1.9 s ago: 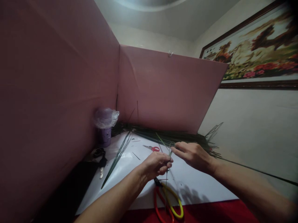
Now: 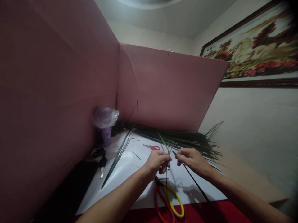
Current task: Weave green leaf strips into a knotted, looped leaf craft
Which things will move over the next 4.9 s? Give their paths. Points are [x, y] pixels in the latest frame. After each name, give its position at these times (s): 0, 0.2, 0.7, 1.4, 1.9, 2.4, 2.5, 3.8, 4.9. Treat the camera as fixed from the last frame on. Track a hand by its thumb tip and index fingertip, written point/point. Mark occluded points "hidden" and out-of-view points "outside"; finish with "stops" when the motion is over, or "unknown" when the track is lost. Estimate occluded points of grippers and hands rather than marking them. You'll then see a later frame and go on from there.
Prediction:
knotted green leaf craft: [169, 152] [168, 151] [167, 149] [173, 155] [170, 154] [168, 151] [168, 150] [172, 155] [174, 157]
long dark green leaf strip: [192, 177] [192, 178] [196, 179] [207, 188] [175, 157] [174, 155] [174, 155] [176, 157] [191, 181]
left hand: [170, 158]/[171, 160] [170, 156]/[170, 159] [170, 155]/[169, 159] [174, 163]/[175, 166] [173, 160]/[172, 163] [170, 157]/[170, 161] [170, 157]/[170, 161] [174, 164]/[173, 166] [174, 165]/[173, 167]
right hand: [178, 156]/[177, 161] [182, 161]/[176, 161] [181, 159]/[181, 161] [176, 148]/[177, 151] [174, 154]/[173, 154] [175, 155]/[174, 158] [175, 157]/[174, 159] [174, 152]/[177, 155] [180, 149]/[178, 148]

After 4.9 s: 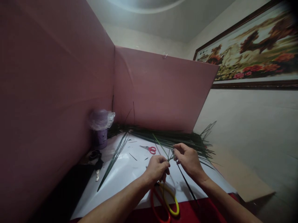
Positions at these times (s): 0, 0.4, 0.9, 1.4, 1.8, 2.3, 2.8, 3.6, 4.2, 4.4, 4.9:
knotted green leaf craft: [169, 157] [170, 156] [170, 157] [170, 156] [170, 153] [171, 154] [172, 154] [165, 152] stops
long dark green leaf strip: [185, 180] [184, 181] [184, 181] [184, 180] [184, 178] [183, 179] [183, 179] [173, 161] [187, 181] stops
left hand: [169, 164]/[168, 166] [169, 164]/[169, 166] [169, 165]/[169, 167] [169, 164]/[168, 167] [169, 162]/[168, 166] [169, 161]/[168, 164] [171, 163]/[169, 166] [165, 155]/[165, 159] [170, 157]/[167, 162] stops
right hand: [175, 149]/[173, 148] [177, 146]/[175, 149] [174, 147]/[173, 147] [174, 145]/[170, 143] [176, 143]/[171, 142] [175, 143]/[172, 141] [174, 147]/[170, 145] [166, 156]/[168, 159] [171, 163]/[175, 166] [166, 159]/[170, 163] [167, 162]/[171, 165]

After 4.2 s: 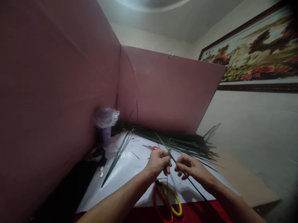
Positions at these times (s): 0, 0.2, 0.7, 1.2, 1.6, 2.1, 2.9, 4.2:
knotted green leaf craft: [169, 153] [170, 155] [169, 154] [172, 156] [170, 155] [167, 155] [173, 157] [180, 158]
long dark green leaf strip: [191, 182] [191, 184] [189, 183] [188, 185] [174, 161] [170, 161] [189, 183] [183, 177]
left hand: [174, 157]/[171, 161] [174, 159]/[172, 161] [173, 158]/[171, 161] [175, 159]/[170, 153] [174, 158]/[172, 154] [169, 156]/[166, 151] [175, 159]/[173, 158] [180, 161]/[181, 162]
right hand: [175, 163]/[179, 167] [170, 159]/[174, 163] [171, 161]/[175, 165] [171, 159]/[175, 163] [170, 157]/[171, 158] [167, 157]/[170, 161] [175, 168]/[176, 169] [182, 149]/[187, 158]

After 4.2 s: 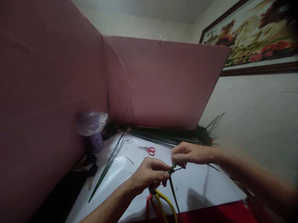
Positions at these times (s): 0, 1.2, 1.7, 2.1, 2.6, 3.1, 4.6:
knotted green leaf craft: [171, 170] [176, 179] [178, 185] [177, 186] [177, 188] [175, 186] [173, 178]
long dark green leaf strip: [174, 194] [177, 202] [179, 207] [180, 211] [180, 214] [181, 218] hidden
left hand: [171, 175]/[174, 173] [167, 186]/[175, 175] [169, 193]/[176, 183] [171, 195]/[176, 189] [172, 198]/[175, 189] [173, 193]/[179, 193] [165, 191]/[174, 180]
right hand: [173, 159]/[180, 169] [187, 176]/[193, 186] [188, 182]/[193, 192] [188, 183]/[196, 194] [182, 187]/[189, 197] [184, 187]/[189, 197] [179, 183]/[174, 191]

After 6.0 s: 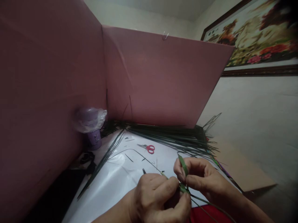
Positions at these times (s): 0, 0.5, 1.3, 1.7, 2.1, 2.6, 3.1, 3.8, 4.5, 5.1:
knotted green leaf craft: [184, 185] [185, 185] [189, 190] [183, 183] [181, 180] [183, 179] [181, 179] [180, 181] [185, 182] [187, 175]
long dark green leaf strip: hidden [188, 216] [193, 218] [186, 215] [185, 216] [184, 207] [184, 203] [184, 204] [184, 202] [183, 199]
left hand: [182, 198]/[190, 198] [183, 201]/[188, 193] [182, 194]/[189, 196] [174, 188]/[181, 189] [173, 186]/[179, 186] [170, 181]/[177, 184] [169, 182]/[179, 181] [171, 184]/[179, 189] [172, 181]/[182, 181] [171, 176]/[180, 175]
right hand: [184, 179]/[186, 181] [188, 177]/[188, 179] [189, 172]/[188, 179] [199, 176]/[210, 183] [199, 188]/[219, 212] [208, 185]/[211, 185] [204, 172]/[203, 171] [189, 182]/[193, 187] [200, 184]/[204, 188] [207, 187]/[211, 184]

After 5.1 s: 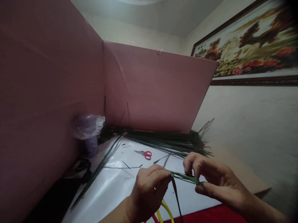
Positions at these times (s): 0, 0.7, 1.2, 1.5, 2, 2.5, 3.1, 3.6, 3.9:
knotted green leaf craft: [181, 177] [175, 167] [171, 161] [169, 159] [167, 157] [164, 156] [165, 158] [165, 157] [163, 159]
long dark green leaf strip: [178, 200] [174, 195] [171, 195] [170, 193] [169, 189] [167, 185] stops
left hand: [167, 179]/[175, 178] [165, 174]/[168, 174] [163, 170]/[166, 172] [163, 168]/[165, 170] [161, 165]/[163, 171] [160, 164]/[161, 170] [157, 167]/[159, 173] [157, 167]/[161, 171] [158, 166]/[161, 168]
right hand: [197, 185]/[201, 183] [189, 165]/[193, 166] [181, 156]/[183, 158] [179, 152]/[179, 153] [176, 148]/[174, 148] [175, 152]/[172, 147] [174, 153]/[176, 152] [174, 162]/[177, 154] [170, 167]/[169, 161]

